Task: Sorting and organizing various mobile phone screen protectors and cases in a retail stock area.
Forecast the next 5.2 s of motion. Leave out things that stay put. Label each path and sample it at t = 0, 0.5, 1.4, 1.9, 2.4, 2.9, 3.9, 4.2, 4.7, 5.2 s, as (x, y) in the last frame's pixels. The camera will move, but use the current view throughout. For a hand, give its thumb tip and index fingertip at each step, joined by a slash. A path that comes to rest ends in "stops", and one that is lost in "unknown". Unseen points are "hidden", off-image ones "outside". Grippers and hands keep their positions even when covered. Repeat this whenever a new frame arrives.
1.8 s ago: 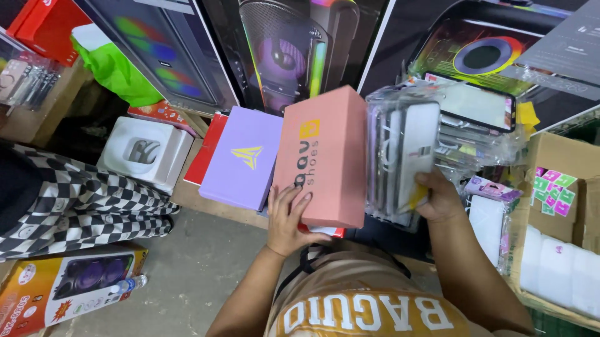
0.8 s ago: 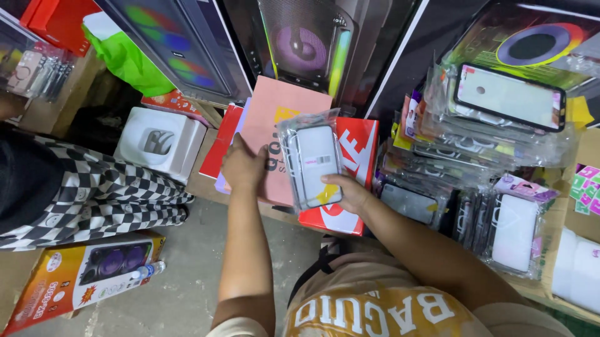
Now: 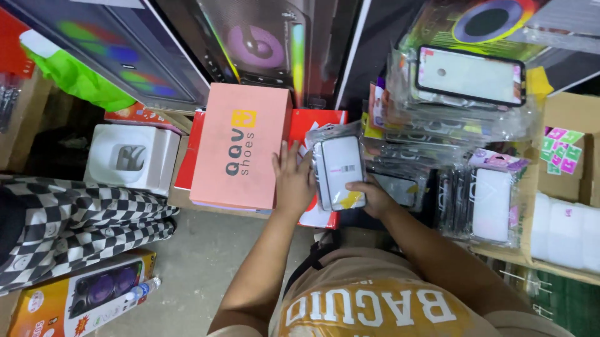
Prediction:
stack of bagged phone cases: (337, 168) outside outside outside stops
black-rimmed clear phone case: (343, 172) (429, 190) (506, 188) (538, 180) (585, 175) (574, 182) (561, 173) (558, 176) (559, 176) (567, 173)
clear plastic sleeve with barcode: (342, 168) (428, 185) (508, 183) (539, 173) (584, 167) (574, 173) (560, 167) (557, 171) (559, 171) (563, 163)
white foam insert: (343, 172) (429, 190) (506, 188) (538, 180) (585, 175) (574, 182) (561, 173) (558, 176) (560, 176) (567, 173)
left hand: (309, 172)/(308, 150) (414, 213)/(384, 156) (508, 197)/(475, 165) (510, 185)/(479, 162) (582, 200)/(575, 184) (574, 217)/(568, 184) (571, 215)/(560, 186) (567, 213)/(558, 187) (561, 213)/(552, 187) (575, 208)/(555, 179)
right hand: (350, 186)/(341, 174) (429, 213)/(414, 191) (519, 205)/(524, 181) (559, 199)/(552, 188) outside outside (575, 214)/(583, 203) (562, 212)/(571, 204) (564, 210)/(566, 207) (599, 219)/outside

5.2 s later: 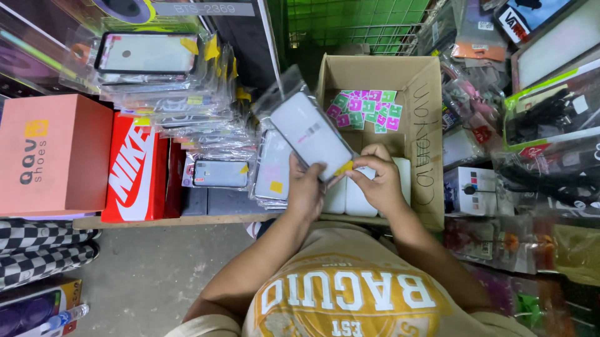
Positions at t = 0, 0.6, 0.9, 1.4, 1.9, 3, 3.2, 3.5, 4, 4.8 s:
black-rimmed clear phone case: (312, 136) (327, 121) (321, 121) (324, 130) (361, 156) (324, 144) (325, 145) (332, 142) (331, 138) (341, 145)
clear plastic sleeve with barcode: (306, 127) (323, 114) (316, 112) (315, 117) (291, 118) (321, 154) (321, 156) (326, 155) (325, 151) (335, 157)
white foam insert: (312, 136) (326, 121) (321, 121) (323, 130) (361, 156) (325, 144) (325, 145) (332, 142) (331, 138) (371, 132)
left hand: (323, 167)/(310, 143) (334, 152)/(321, 131) (329, 141)/(318, 125) (296, 131)/(308, 122) (260, 120)/(274, 105) (316, 135)/(320, 128) (312, 132)/(322, 131) (321, 129)/(330, 131) (318, 126)/(327, 126) (325, 134)/(331, 132)
right hand: (348, 172)/(353, 166) (371, 160)/(364, 138) (347, 167)/(352, 167) (353, 166)/(357, 165) (399, 163)/(400, 156) (333, 188)/(331, 155) (332, 189)/(330, 155) (336, 187)/(330, 140) (338, 183)/(329, 145) (383, 149)/(380, 139)

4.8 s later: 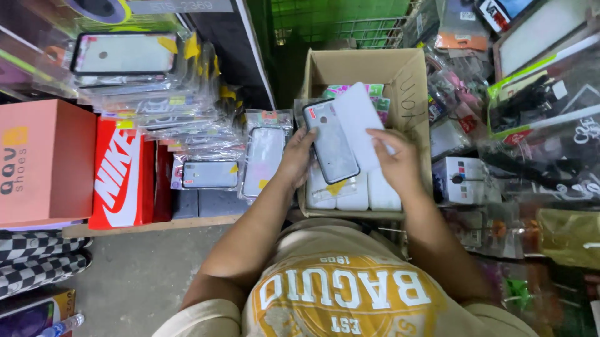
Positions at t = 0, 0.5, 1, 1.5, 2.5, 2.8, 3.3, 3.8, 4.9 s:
black-rimmed clear phone case: (331, 140) (345, 148) (350, 150) (335, 161) (201, 176) (204, 177) (227, 172) (216, 168) (216, 168)
clear plastic sleeve with barcode: (326, 153) (341, 157) (344, 157) (332, 155) (194, 176) (198, 176) (221, 172) (211, 168) (211, 168)
white foam insert: (361, 126) (389, 179) (386, 173) stops
black-rimmed phone case with screen protector: (263, 162) (263, 162) (263, 162) (263, 162) (263, 162) (263, 162) (263, 162) (263, 162) (282, 150)
clear plastic sleeve with white lettering: (264, 156) (264, 156) (264, 156) (264, 156) (264, 156) (264, 156) (264, 156) (264, 156) (285, 145)
white foam insert: (263, 162) (263, 162) (263, 162) (263, 162) (263, 162) (263, 162) (263, 162) (263, 162) (282, 150)
left hand: (315, 130)/(322, 127) (330, 136)/(334, 132) (334, 139)/(336, 128) (316, 133)/(326, 125) (194, 183)/(187, 175) (199, 184)/(196, 176) (224, 181)/(231, 183) (236, 167)/(246, 164) (278, 159)/(264, 136)
right hand: (373, 142)/(370, 132) (398, 190)/(398, 180) (381, 160)/(380, 161) (351, 167)/(361, 170) (217, 210)/(211, 178) (220, 197)/(210, 184) (237, 177)/(239, 171) (228, 158)/(228, 147) (311, 150)/(317, 138)

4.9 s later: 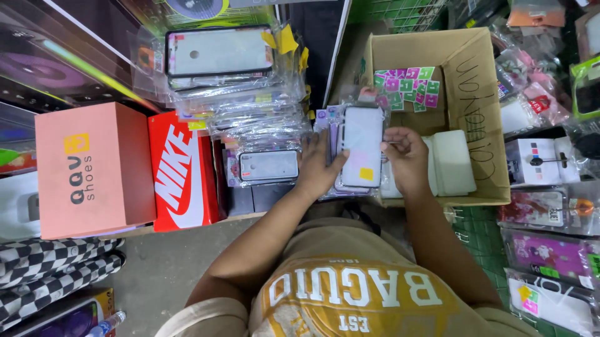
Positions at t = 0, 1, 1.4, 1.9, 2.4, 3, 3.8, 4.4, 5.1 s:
black-rimmed phone case with screen protector: (362, 147) (349, 111) (352, 114) (347, 116) (342, 110) (335, 109) (424, 126) (340, 122) (343, 129)
clear plastic sleeve with white lettering: (362, 141) (348, 105) (352, 108) (345, 109) (339, 104) (332, 101) (318, 102) (335, 132) (337, 127)
white foam insert: (362, 147) (349, 111) (352, 114) (347, 116) (342, 110) (336, 109) (423, 126) (340, 122) (343, 129)
left hand: (346, 156)/(329, 132) (349, 133)/(346, 118) (353, 137)/(349, 120) (348, 135)/(344, 120) (347, 129)/(341, 115) (347, 132)/(338, 115) (306, 121)/(321, 108) (337, 135)/(340, 127) (341, 146)/(345, 133)
right hand: (382, 146)/(389, 132) (371, 152)/(369, 142) (358, 152)/(362, 146) (364, 156)/(370, 150) (372, 163)/(369, 153) (368, 151)/(369, 143) (460, 133)/(466, 113) (359, 156)/(373, 128) (341, 175)/(345, 127)

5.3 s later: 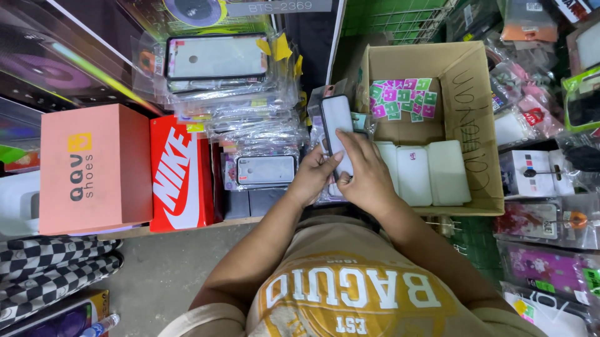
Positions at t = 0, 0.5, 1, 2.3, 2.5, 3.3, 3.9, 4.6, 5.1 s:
black-rimmed phone case with screen protector: (339, 137) (341, 145) (351, 145) (393, 159) (395, 159) (395, 155) (380, 150) (394, 154) (392, 153)
clear plastic sleeve with white lettering: (333, 134) (335, 144) (347, 144) (392, 155) (393, 155) (395, 152) (379, 150) (396, 149) (395, 150)
white foam insert: (339, 137) (346, 140) (419, 132) (441, 175) stops
green and pink wipe packets: hidden (340, 149) (351, 146) (394, 160) (392, 160) (400, 160) (420, 150) hidden hidden
left hand: (340, 154)/(343, 143) (338, 162)/(335, 143) (345, 163)/(340, 143) (381, 175)/(378, 156) (382, 175)/(381, 158) (383, 172)/(382, 154) (373, 167)/(365, 149) (387, 169)/(386, 152) (380, 162)/(378, 148)
right hand: (345, 174)/(341, 130) (373, 165)/(353, 145) (427, 152)/(435, 140) (393, 171)/(403, 139) (392, 171)/(402, 150) (398, 169)/(404, 150) (421, 155)/(420, 149) (405, 157)/(409, 151) (405, 153)/(401, 141)

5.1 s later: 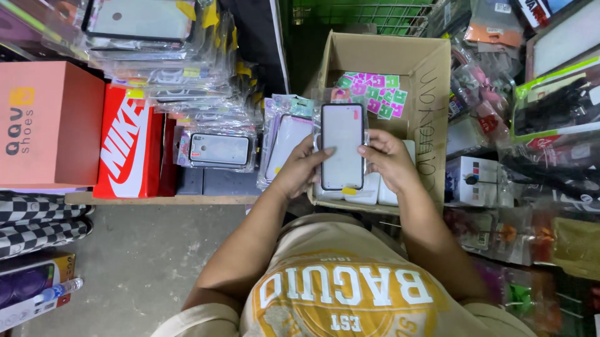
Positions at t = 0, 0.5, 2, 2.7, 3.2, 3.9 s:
black-rimmed phone case with screen protector: (342, 146) (328, 149) (216, 154) (188, 143) stops
clear plastic sleeve with white lettering: (340, 142) (325, 144) (211, 154) (183, 143) stops
bagged pink-rimmed phone case: (289, 147) (289, 147) (289, 147) (289, 147) (241, 145) (243, 149)
left hand: (331, 154)/(333, 140) (316, 147)/(319, 138) (220, 165)/(220, 166) (255, 155)/(257, 157) (287, 159)/(290, 148) (301, 161)/(293, 154)
right hand: (361, 148)/(359, 135) (350, 149)/(349, 131) (249, 163)/(266, 140) (253, 151)/(253, 136) (321, 150)/(333, 139) (315, 143)/(333, 129)

